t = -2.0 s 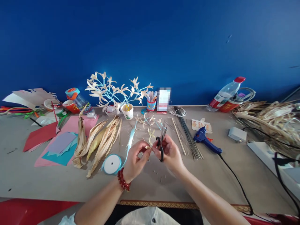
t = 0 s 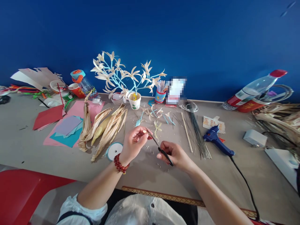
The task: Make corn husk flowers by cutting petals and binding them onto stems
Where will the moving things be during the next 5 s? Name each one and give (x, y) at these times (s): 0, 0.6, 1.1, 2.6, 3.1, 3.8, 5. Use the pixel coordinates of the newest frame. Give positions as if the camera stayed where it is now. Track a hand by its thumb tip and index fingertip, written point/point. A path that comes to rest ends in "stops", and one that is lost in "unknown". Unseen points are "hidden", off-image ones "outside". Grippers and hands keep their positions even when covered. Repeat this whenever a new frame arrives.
black-handled scissors: (160, 149) (162, 149) (165, 153) (165, 153) (160, 149) (179, 151) (178, 148)
small corn husk piece: (148, 133) (149, 135) (153, 145) (152, 145) (146, 143) (157, 136) hidden
left hand: (149, 133)/(149, 137) (149, 134)/(150, 138) (153, 144)/(153, 146) (153, 147)/(152, 149) (143, 135)/(140, 142) (157, 144)/(160, 147) (144, 145)/(145, 148)
right hand: (155, 158)/(166, 155) (156, 158)/(167, 155) (162, 164)/(171, 157) (161, 165)/(172, 158) (157, 152)/(165, 151) (176, 153)/(186, 156) (177, 150)/(183, 149)

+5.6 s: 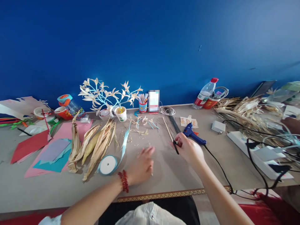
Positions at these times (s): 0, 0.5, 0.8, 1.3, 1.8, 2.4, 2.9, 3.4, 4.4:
black-handled scissors: (174, 142) (172, 143) (166, 145) (162, 147) (158, 146) (153, 135) stops
small corn husk piece: (152, 171) (143, 160) (158, 153) (157, 169) (138, 144) (144, 141) stops
left hand: (150, 167)/(151, 171) (145, 159)/(148, 164) (155, 151)/(157, 156) (150, 164)/(153, 170) (137, 142)/(140, 147) (142, 141)/(143, 143) (141, 144)/(142, 147) (139, 142)/(140, 144) (139, 143)/(141, 147)
right hand: (172, 141)/(176, 142) (168, 142)/(173, 143) (164, 145)/(169, 145) (161, 148)/(165, 148) (158, 150)/(162, 148) (145, 142)/(148, 145) (147, 144)/(147, 148) (149, 142)/(149, 146) (147, 143)/(147, 144)

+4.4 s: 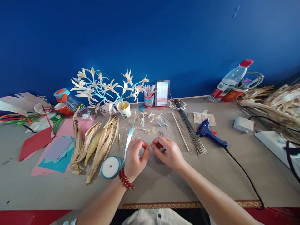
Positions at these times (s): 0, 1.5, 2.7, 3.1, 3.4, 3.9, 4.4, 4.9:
small corn husk piece: (150, 146) (151, 146) (151, 147) (162, 141) (151, 146) (158, 144) (153, 145) (151, 144)
right hand: (155, 146)/(155, 147) (155, 147)/(155, 148) (157, 147)/(156, 147) (162, 142)/(161, 143) (154, 148)/(155, 150) (159, 145)/(159, 148) (157, 146)/(158, 150) (157, 142)/(156, 147)

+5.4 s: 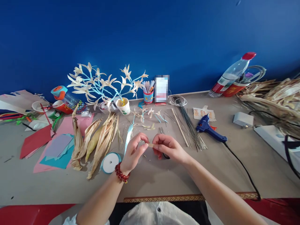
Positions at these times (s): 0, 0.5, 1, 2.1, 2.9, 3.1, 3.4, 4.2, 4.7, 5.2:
black-handled scissors: (165, 148) (165, 148) (165, 148) (165, 148) (176, 150) (178, 151) (182, 152) (154, 149) stops
small corn husk piece: (151, 145) (153, 150) (153, 151) (151, 146) (149, 144) (150, 144) (149, 144) (141, 140) stops
left hand: (146, 144)/(149, 145) (147, 148)/(146, 151) (151, 149)/(149, 151) (149, 147)/(148, 146) (148, 142)/(144, 145) (148, 143)/(145, 144) (147, 142)/(145, 145) (139, 138)/(137, 140) stops
right hand: (154, 145)/(155, 148) (156, 148)/(159, 150) (155, 150)/(158, 153) (153, 148)/(154, 148) (178, 157)/(181, 156) (187, 159)/(187, 156) (190, 159)/(192, 159) (157, 157)/(159, 153) stops

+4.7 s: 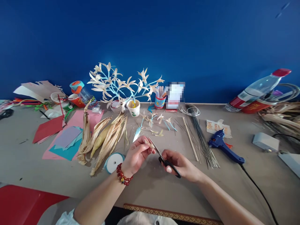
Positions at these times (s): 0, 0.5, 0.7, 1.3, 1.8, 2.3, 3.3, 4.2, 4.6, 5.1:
left hand: (150, 145)/(147, 146) (150, 145)/(147, 145) (150, 145)/(147, 146) (150, 145)/(147, 146) (150, 145)/(147, 147) (150, 146)/(147, 147) (151, 148)/(150, 148) (152, 147)/(149, 148) (154, 149)/(150, 149) (156, 152)/(154, 154)
right hand: (165, 169)/(167, 165) (165, 169)/(168, 165) (165, 170)/(168, 165) (165, 170)/(169, 165) (165, 170)/(171, 166) (165, 170)/(172, 165) (164, 172)/(173, 166) (166, 172)/(171, 166) (166, 171)/(171, 165) (165, 170)/(174, 164)

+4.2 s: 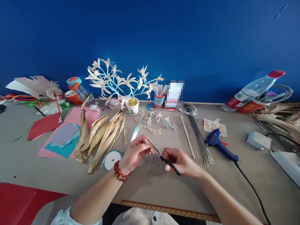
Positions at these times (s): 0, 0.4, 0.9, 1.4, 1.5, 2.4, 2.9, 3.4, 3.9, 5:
black-handled scissors: (164, 159) (164, 159) (165, 157) (166, 157) (167, 157) (166, 156) (166, 150) (171, 148) (174, 147) (160, 157)
small corn husk piece: (150, 144) (150, 145) (154, 147) (153, 147) (153, 147) (152, 146) (161, 158) (163, 157) (162, 152) (151, 144)
left hand: (150, 145)/(147, 145) (152, 147)/(149, 147) (155, 149)/(153, 151) (154, 149)/(152, 152) (154, 149)/(152, 152) (154, 149)/(152, 151) (159, 162)/(160, 164) (160, 154)/(159, 156) (161, 152)/(159, 152) (152, 146)/(150, 150)
right hand: (164, 169)/(169, 163) (164, 168)/(169, 162) (163, 167)/(171, 162) (165, 168)/(174, 162) (165, 168)/(174, 162) (164, 166)/(175, 161) (162, 160)/(167, 153) (166, 159)/(171, 151) (165, 157)/(171, 151) (159, 166)/(167, 161)

